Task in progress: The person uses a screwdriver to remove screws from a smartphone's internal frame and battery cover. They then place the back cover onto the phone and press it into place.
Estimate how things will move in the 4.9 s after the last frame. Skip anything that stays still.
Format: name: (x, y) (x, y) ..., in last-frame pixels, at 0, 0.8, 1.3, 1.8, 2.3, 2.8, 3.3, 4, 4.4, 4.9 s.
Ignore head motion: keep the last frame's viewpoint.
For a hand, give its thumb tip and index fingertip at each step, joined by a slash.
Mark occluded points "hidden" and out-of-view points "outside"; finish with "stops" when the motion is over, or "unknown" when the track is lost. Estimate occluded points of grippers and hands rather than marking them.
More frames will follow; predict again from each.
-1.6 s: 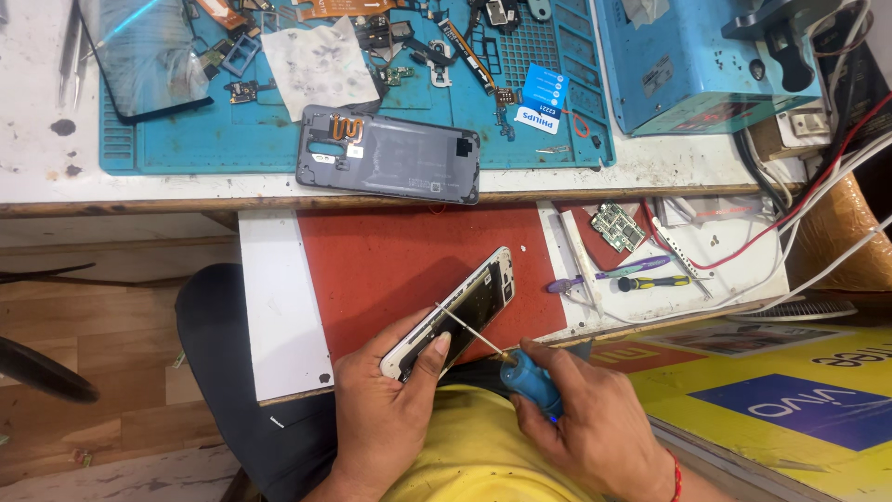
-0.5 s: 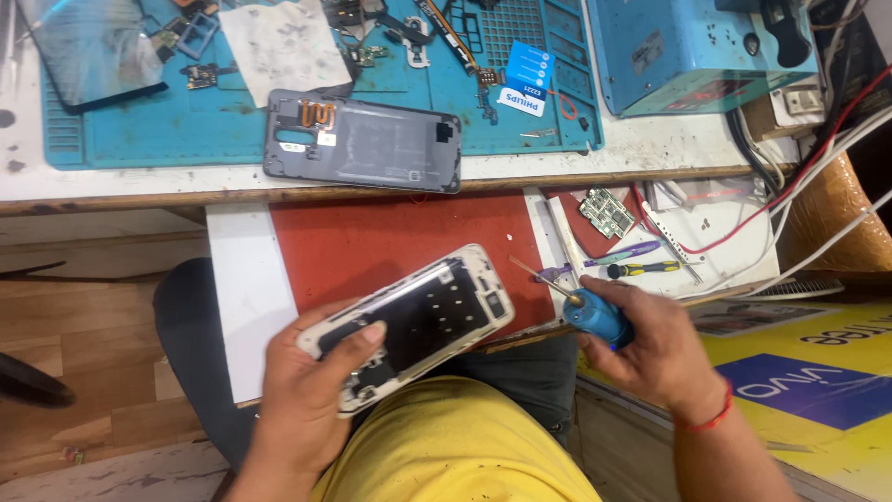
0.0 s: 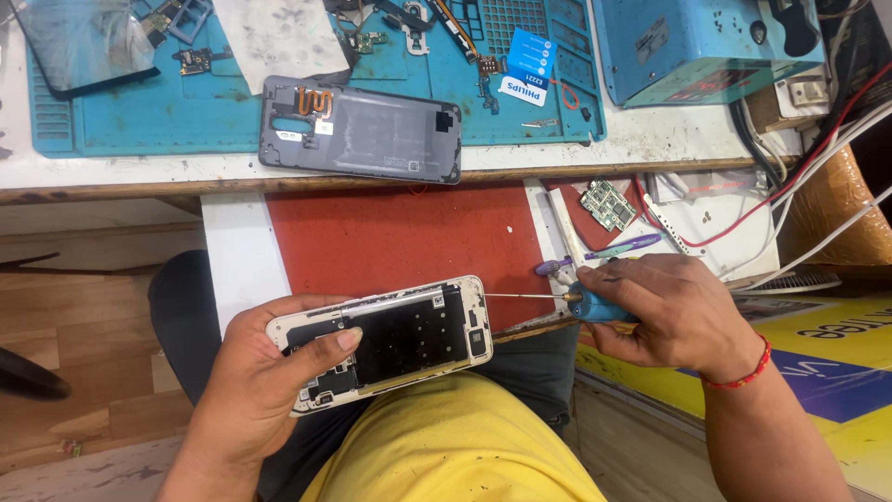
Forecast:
opened smartphone body with white frame: (382, 344) (377, 344) (378, 341) (398, 276) (408, 245) (413, 242) (425, 281) (436, 271) (425, 283) (425, 283)
blue electric screwdriver: (602, 304) (598, 313) (601, 320) (569, 320) (520, 352) (498, 384) (678, 277) (737, 246) (726, 257) (726, 257)
left hand: (349, 337)/(355, 312) (346, 338)/(352, 308) (345, 336)/(351, 309) (351, 291)/(351, 258) (361, 270)/(364, 241) (368, 270)/(367, 242) (425, 272)/(421, 256) (408, 256)/(398, 232) (334, 218)/(320, 203) (288, 173)/(243, 102)
right hand: (590, 329)/(586, 276) (598, 331)/(580, 283) (599, 335)/(579, 295) (554, 340)/(558, 284) (508, 369)/(517, 319) (492, 408)/(483, 359) (670, 291)/(684, 256) (657, 230)/(666, 200) (598, 123)/(602, 107) (421, 167)/(427, 89)

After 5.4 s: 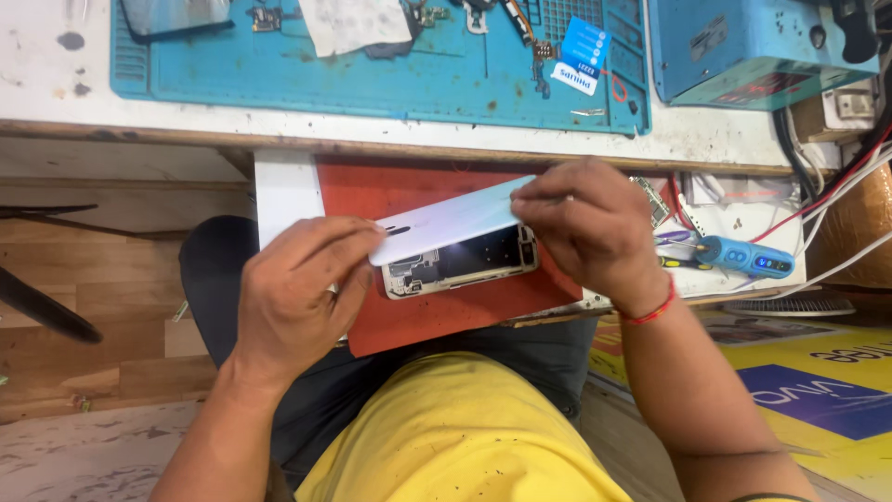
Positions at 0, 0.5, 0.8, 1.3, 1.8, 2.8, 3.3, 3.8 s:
left hand: (369, 256)/(376, 225) (371, 262)/(382, 240) (375, 257)/(383, 237) (381, 265)/(393, 255) stops
right hand: (525, 211)/(520, 208) (496, 291)/(507, 260) (500, 266)/(513, 242) (449, 306)/(438, 292) (433, 285)/(425, 284) (441, 284)/(443, 278) (438, 307)/(422, 285) (436, 325)/(425, 290)

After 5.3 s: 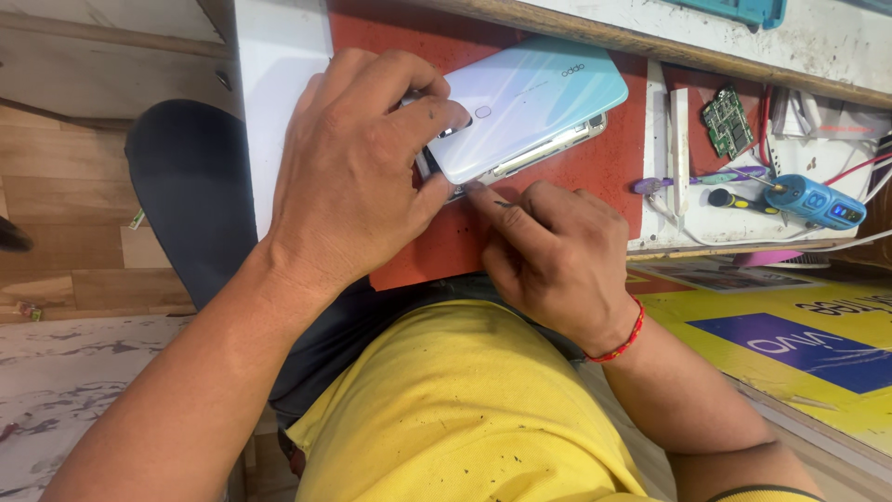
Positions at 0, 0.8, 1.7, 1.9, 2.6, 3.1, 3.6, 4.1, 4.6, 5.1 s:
left hand: (449, 169)/(458, 118) (453, 166)/(456, 120) (450, 166)/(457, 117) (453, 164)/(454, 121) (438, 170)/(446, 120) (438, 172)/(443, 120) (441, 173)/(444, 123) (438, 162)/(441, 119) (425, 146)/(436, 115) (422, 125)/(438, 92)
right hand: (497, 231)/(473, 188) (505, 245)/(481, 200) (494, 238)/(473, 195) (490, 238)/(470, 194) (507, 224)/(483, 195) (488, 231)/(462, 195) (473, 224)/(464, 194) (511, 206)/(496, 191) (489, 214)/(466, 187) (790, 11)/(791, 2)

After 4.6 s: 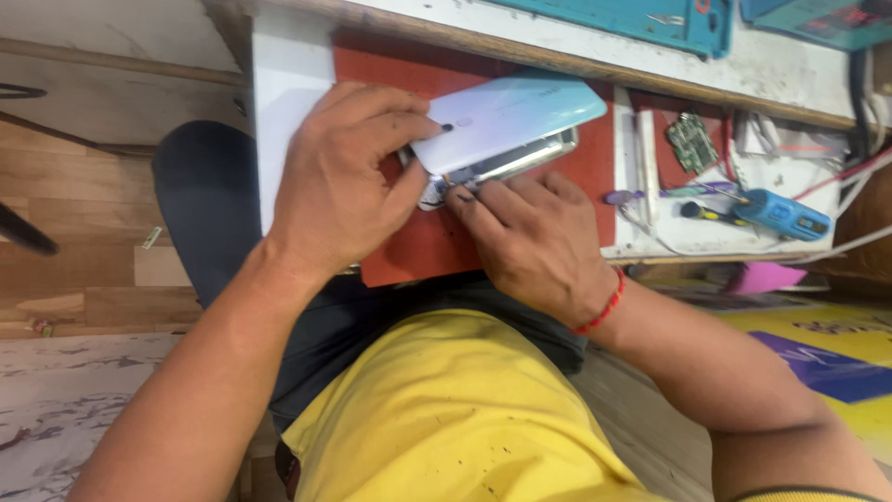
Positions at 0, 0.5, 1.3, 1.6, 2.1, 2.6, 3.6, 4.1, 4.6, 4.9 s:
tiny black connector bracket: (710, 20) (710, 20) (601, 168) (548, 201) hidden hidden (459, 191) (453, 192) hidden hidden
left hand: (416, 160)/(425, 133) (413, 142)/(426, 113) (409, 143)/(418, 110) (412, 145)/(418, 114) (410, 148)/(416, 122) stops
right hand: (476, 222)/(454, 197) (739, 40)/(740, 33) (622, 161)/(605, 168) (559, 193)/(557, 199) (530, 203)/(513, 198) (522, 196)/(514, 190) (473, 199)/(470, 191) (467, 199)/(465, 189) (477, 196)/(464, 179) (486, 215)/(450, 190)

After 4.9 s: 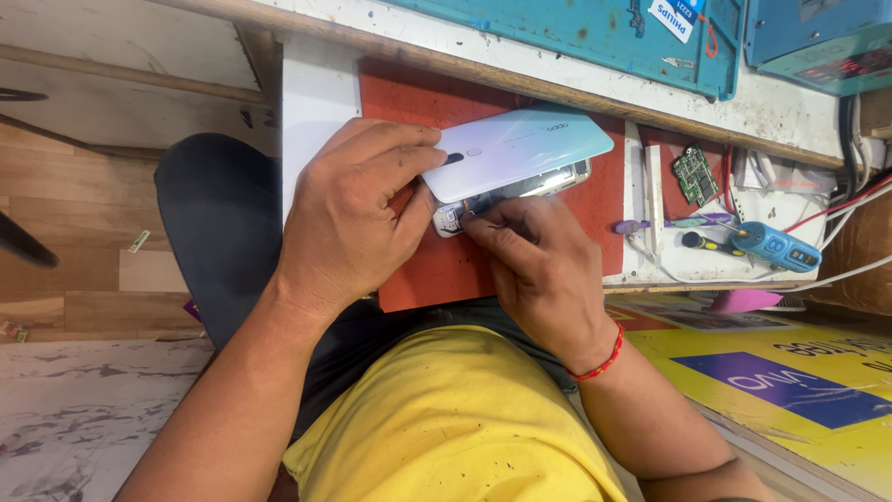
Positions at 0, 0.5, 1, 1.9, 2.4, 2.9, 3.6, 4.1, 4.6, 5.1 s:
blue electric screwdriver: (775, 248) (775, 248) (775, 248) (775, 248) (775, 248) (775, 248) (775, 248) (775, 248) (775, 248) (794, 273)
phone back cover, pastel outside and grey inside: (513, 152) (514, 152) (514, 151) (515, 156) (517, 155) (514, 156) (515, 152) (513, 157) (502, 170) (481, 165)
left hand: (431, 177)/(442, 154) (428, 179)/(440, 152) (430, 179)/(439, 154) (427, 180)/(438, 157) (431, 182)/(440, 157) (430, 181)/(437, 158) (427, 178)/(438, 156) (424, 182)/(434, 153) (417, 198)/(448, 160) (400, 185)/(421, 160)
right hand: (498, 246)/(465, 221) (510, 259)/(469, 228) (498, 263)/(471, 222) (474, 235)/(475, 217) (475, 230)/(483, 216) (481, 232)/(473, 223) (484, 239)/(464, 222) (529, 263)/(523, 251) (722, 264)/(733, 250) (794, 263)/(809, 242)

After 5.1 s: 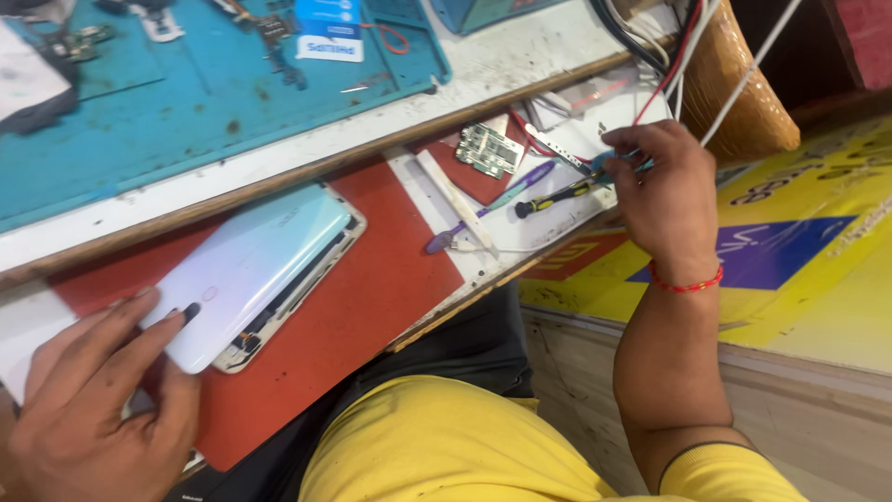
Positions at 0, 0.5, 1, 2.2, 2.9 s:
blue electric screwdriver: (630, 162) (641, 139) stops
phone back cover, pastel outside and grey inside: (251, 275) (251, 277) (233, 284) (196, 310) (191, 311)
small yellow and black screwdriver: (552, 198) (540, 203) (432, 56) (282, 334) (288, 369)
left hand: (169, 358)/(169, 325) (161, 365)/(164, 325) (160, 371)/(154, 331) (145, 384)/(136, 351) (146, 380)/(139, 347)
right hand: (609, 166)/(608, 141) (541, 213)/(536, 191) (408, 67)/(410, 61) (265, 357)/(254, 344) (289, 368)/(227, 374)

